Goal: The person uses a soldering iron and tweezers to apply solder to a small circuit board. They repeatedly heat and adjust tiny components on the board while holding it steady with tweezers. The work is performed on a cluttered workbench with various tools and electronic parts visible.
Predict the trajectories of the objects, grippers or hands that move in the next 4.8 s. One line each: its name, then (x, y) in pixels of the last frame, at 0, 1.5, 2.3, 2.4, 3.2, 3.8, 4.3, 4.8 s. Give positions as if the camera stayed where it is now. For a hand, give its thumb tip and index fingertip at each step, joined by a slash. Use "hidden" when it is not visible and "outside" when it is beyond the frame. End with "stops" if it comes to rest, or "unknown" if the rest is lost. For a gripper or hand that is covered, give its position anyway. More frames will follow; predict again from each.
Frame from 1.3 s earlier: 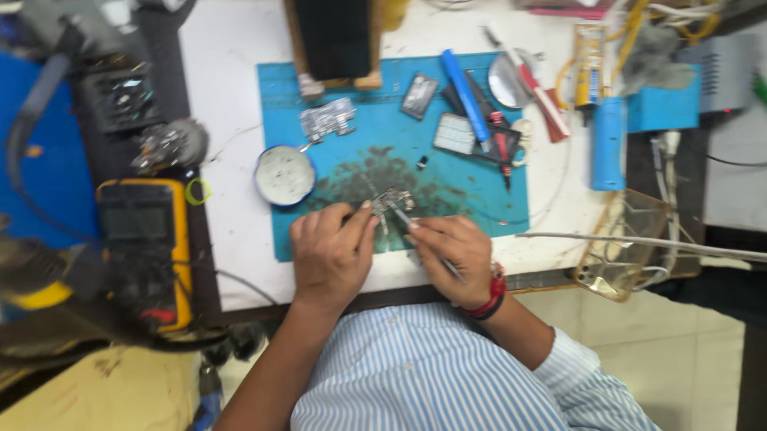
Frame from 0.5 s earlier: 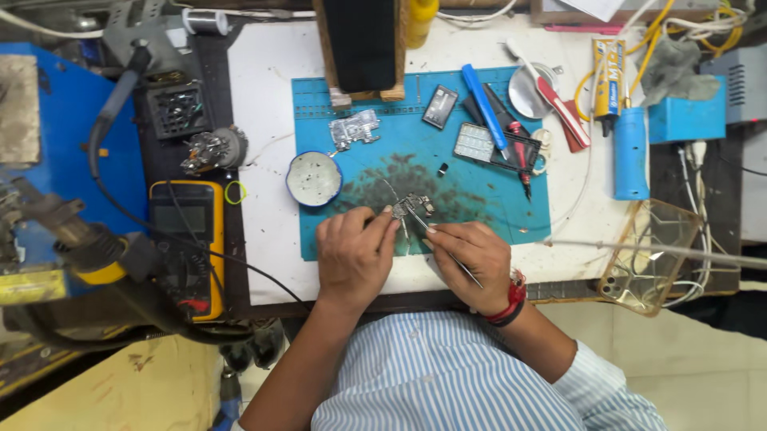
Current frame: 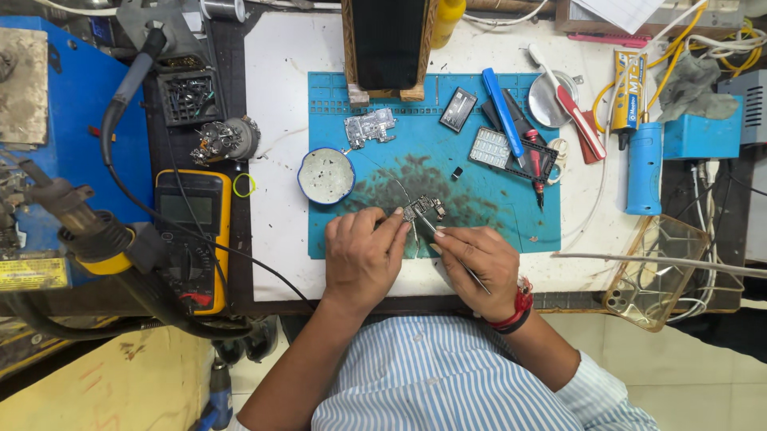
metal tweezers: (453, 251) (432, 281) (263, 348) (286, 345) (365, 208) (376, 214) stops
dark corded soldering iron: (138, 69) (138, 69) (141, 55) (133, 49) (488, 225) (465, 235) (496, 238) (488, 241)
small circuit board: (421, 210) (397, 197) hidden hidden (421, 198) (422, 198) (415, 206) (414, 207)
left hand: (408, 228)/(402, 210) (401, 250)/(411, 223) (292, 328)/(277, 322) (279, 338)/(260, 334) (397, 205)/(387, 197) (405, 209)/(399, 206) (401, 207)/(393, 202) (401, 208)/(393, 203)
right hand: (444, 248)/(441, 234) (416, 268)/(419, 257) (171, 95)/(139, 34) (149, 51)/(144, 34) (461, 209)/(458, 197) (439, 224)/(442, 196) (459, 222)/(462, 215) (449, 223)/(455, 215)

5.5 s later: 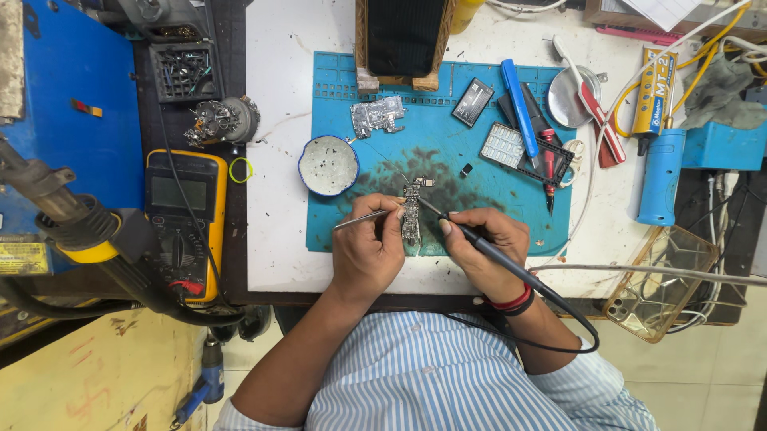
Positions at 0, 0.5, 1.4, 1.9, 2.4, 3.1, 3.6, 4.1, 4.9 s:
metal tweezers: (368, 217) (346, 210) (346, 214) (352, 217) (360, 219) (361, 221) (358, 221) (356, 217) (355, 215)
dark corded soldering iron: (485, 248) (438, 242) (476, 243) (478, 253) (476, 251) (474, 254) (472, 253) stops
left hand: (398, 208)/(390, 203) (379, 203)/(366, 196) (383, 206)/(373, 203) (388, 210)/(379, 205) (393, 212)/(384, 207) (392, 214)/(384, 209) (391, 214)/(383, 209) stops
right hand: (447, 226)/(453, 218) (402, 235)/(427, 197) (439, 218)/(447, 203) (445, 232)/(451, 228) (443, 228)/(450, 226) (442, 230)/(449, 227) (440, 230)/(445, 227) (433, 232)/(439, 227) (434, 225)/(440, 221)

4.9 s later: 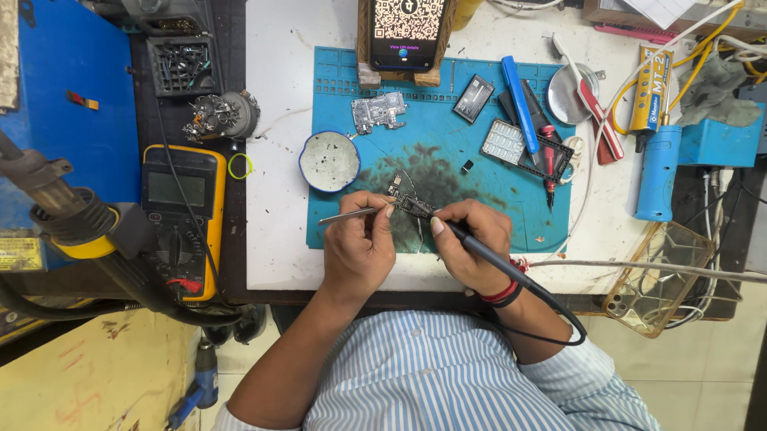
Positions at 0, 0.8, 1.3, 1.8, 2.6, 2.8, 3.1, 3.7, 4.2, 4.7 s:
metal tweezers: (356, 213) (357, 210) (358, 212) (353, 214) (366, 232) stops
dark corded soldering iron: (472, 244) (453, 255) (481, 225) (543, 222) (474, 252) stops
right hand: (435, 222)/(441, 217) (426, 231)/(438, 206) (461, 204)/(477, 173) (520, 218)/(553, 172) (439, 224)/(449, 222) stops

